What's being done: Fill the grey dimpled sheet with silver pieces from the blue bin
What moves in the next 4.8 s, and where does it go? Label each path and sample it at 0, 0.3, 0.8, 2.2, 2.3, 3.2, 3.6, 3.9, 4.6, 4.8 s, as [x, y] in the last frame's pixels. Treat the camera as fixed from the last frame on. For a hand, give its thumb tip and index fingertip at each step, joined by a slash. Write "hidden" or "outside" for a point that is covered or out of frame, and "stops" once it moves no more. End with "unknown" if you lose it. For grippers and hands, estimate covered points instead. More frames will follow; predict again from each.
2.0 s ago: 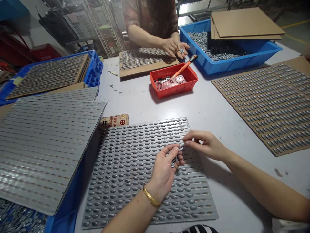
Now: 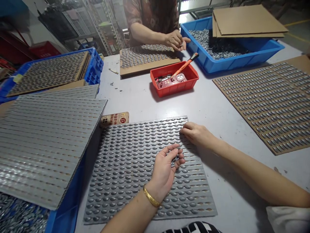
handful of small silver pieces: [175, 159] [175, 157] [179, 158] [180, 161] [179, 161] [179, 162] [179, 160] [182, 163] [178, 165] [178, 163]
left hand: [180, 150]/[179, 146] [179, 149]/[177, 147] [186, 149]/[182, 146] [179, 151]/[183, 150] [179, 153]/[181, 150] [184, 151]/[182, 149] [183, 150]/[182, 149] [184, 151]/[187, 148] [181, 152]/[183, 149] [181, 153]/[180, 149]
right hand: [185, 132]/[182, 135] [187, 131]/[181, 132] [189, 149]/[184, 146] [186, 135]/[182, 137] [186, 135]/[182, 137] [186, 135]/[183, 138] [189, 151]/[184, 148] [191, 152]/[184, 149] [189, 140]/[181, 141] [191, 143]/[184, 140]

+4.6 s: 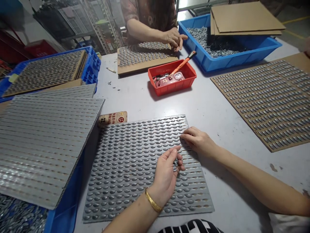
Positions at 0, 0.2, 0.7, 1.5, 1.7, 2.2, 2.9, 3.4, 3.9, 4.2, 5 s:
handful of small silver pieces: [176, 164] [176, 162] [177, 163] [179, 164] [178, 163] [175, 161] [179, 166] [176, 168] [176, 166] [178, 169] [178, 172]
left hand: [178, 150]/[180, 148] [179, 152]/[178, 148] [183, 152]/[182, 153] [180, 153]/[181, 153] [180, 152]/[180, 154] [187, 156]/[184, 156] [178, 154]/[179, 155] [182, 154]/[182, 158] [191, 162]/[186, 163] [179, 158]/[181, 157] [181, 158]/[182, 162]
right hand: [187, 139]/[179, 139] [188, 142]/[182, 139] [189, 157]/[182, 154] [185, 141]/[182, 142] [186, 142]/[182, 142] [188, 157]/[185, 156] [188, 147]/[183, 148] [199, 149]/[193, 148] [194, 163]/[189, 167] [194, 152]/[187, 152] [193, 152]/[185, 151]

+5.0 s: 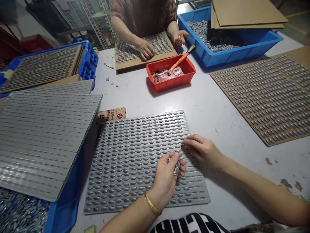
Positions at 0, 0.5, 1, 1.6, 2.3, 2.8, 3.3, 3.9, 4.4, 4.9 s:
handful of small silver pieces: [176, 166] [177, 166] [176, 166] [178, 175] [175, 171] [172, 167] [174, 168] [173, 169] [175, 171] [178, 175]
left hand: [179, 152]/[180, 157] [184, 156]/[184, 158] [185, 164]/[183, 159] [180, 164]/[183, 160] [181, 161]/[180, 161] [183, 160]/[181, 164] [183, 167]/[179, 160] [183, 163]/[180, 162] [184, 166]/[184, 163] [181, 166]/[181, 164]
right hand: [190, 147]/[183, 146] [189, 161]/[185, 163] [194, 166]/[185, 165] [188, 148]/[184, 148] [188, 153]/[183, 150] [188, 166]/[183, 165] [191, 154]/[183, 154] [191, 160]/[184, 158] [193, 166]/[190, 168] [192, 157]/[185, 158]

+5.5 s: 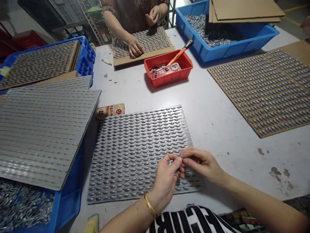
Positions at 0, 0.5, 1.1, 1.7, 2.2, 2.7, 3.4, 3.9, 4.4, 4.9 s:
handful of small silver pieces: [172, 164] [175, 171] [174, 174] [169, 169] [168, 168] [168, 166] [171, 171] [172, 169] [177, 177] [177, 187]
left hand: [181, 157]/[179, 162] [178, 164]/[178, 160] [180, 162]/[182, 164] [180, 161]/[180, 164] [178, 161]/[179, 163] [179, 160]/[180, 162] [183, 165]/[182, 166] [183, 167]/[181, 164] [190, 175]/[187, 172] [179, 174]/[178, 174]
right hand: [186, 161]/[181, 160] [191, 155]/[183, 153] [191, 153]/[183, 151] [189, 151]/[184, 152] [190, 151]/[184, 151] [187, 147]/[187, 148] [191, 150]/[183, 148] [195, 151]/[188, 147] [194, 174]/[192, 176] [191, 160]/[184, 158]

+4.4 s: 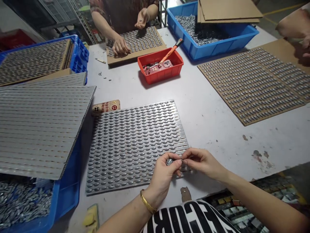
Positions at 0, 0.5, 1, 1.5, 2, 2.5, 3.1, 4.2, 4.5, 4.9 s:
handful of small silver pieces: [170, 162] [170, 170] [170, 171] [172, 170] [173, 175] [173, 175] hidden hidden [161, 176] [170, 186]
left hand: [181, 159]/[179, 158] [171, 159]/[171, 160] [174, 158]/[177, 157] [182, 165]/[180, 166] [174, 166]/[174, 161] [172, 161]/[177, 162] unknown
right hand: [185, 159]/[183, 160] [183, 148]/[177, 147] [183, 157]/[179, 156] [187, 168]/[181, 165] [187, 152]/[179, 150] [187, 155]/[179, 151] [175, 164]/[177, 161] [190, 157]/[188, 153] [196, 156]/[191, 153] [185, 153]/[182, 154]

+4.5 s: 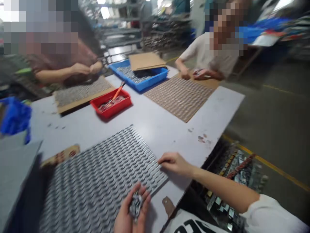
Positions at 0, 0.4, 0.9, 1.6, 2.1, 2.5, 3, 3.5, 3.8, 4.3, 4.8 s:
handful of small silver pieces: [136, 205] [148, 210] [149, 209] [145, 205] [130, 209] [144, 210] [145, 207] [136, 213] [146, 213] [148, 208] [146, 209]
left hand: [136, 198]/[137, 190] [146, 196]/[150, 190] [147, 192]/[151, 191] [148, 190]/[149, 191] [129, 193]/[135, 186] [141, 195]/[145, 195] [147, 192]/[150, 187] [136, 199]/[141, 192] [145, 199]/[146, 196] [145, 195]/[148, 191] [149, 191]/[154, 199]
right hand: [162, 165]/[157, 165] [154, 168]/[151, 170] [154, 169]/[151, 171] [153, 189]/[146, 190] [158, 173]/[155, 174] [156, 171]/[154, 174] [154, 186]/[151, 187] [160, 176]/[155, 179] [160, 176]/[155, 181] [159, 179]/[152, 182] [161, 195]/[151, 199]

